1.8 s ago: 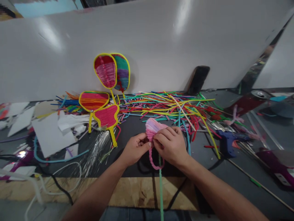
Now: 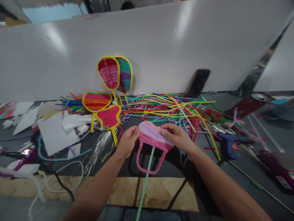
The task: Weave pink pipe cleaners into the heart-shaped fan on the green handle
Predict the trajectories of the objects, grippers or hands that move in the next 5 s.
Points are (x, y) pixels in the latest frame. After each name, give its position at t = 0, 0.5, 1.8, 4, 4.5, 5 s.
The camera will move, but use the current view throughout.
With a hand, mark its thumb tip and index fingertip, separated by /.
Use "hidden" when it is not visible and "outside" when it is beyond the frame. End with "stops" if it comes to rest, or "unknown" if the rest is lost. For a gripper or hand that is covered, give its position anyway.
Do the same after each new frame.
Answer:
pink heart-shaped fan with green handle: (154, 141) (154, 141) (147, 132) (140, 132) stops
pink and green pipe cleaners: hidden hidden hidden hidden (197, 48) (183, 132)
left hand: (141, 128)/(141, 133) (148, 134)/(148, 135) (148, 135)/(148, 129) (130, 157)/(136, 154) (131, 158)/(137, 156) (129, 155)/(136, 150)

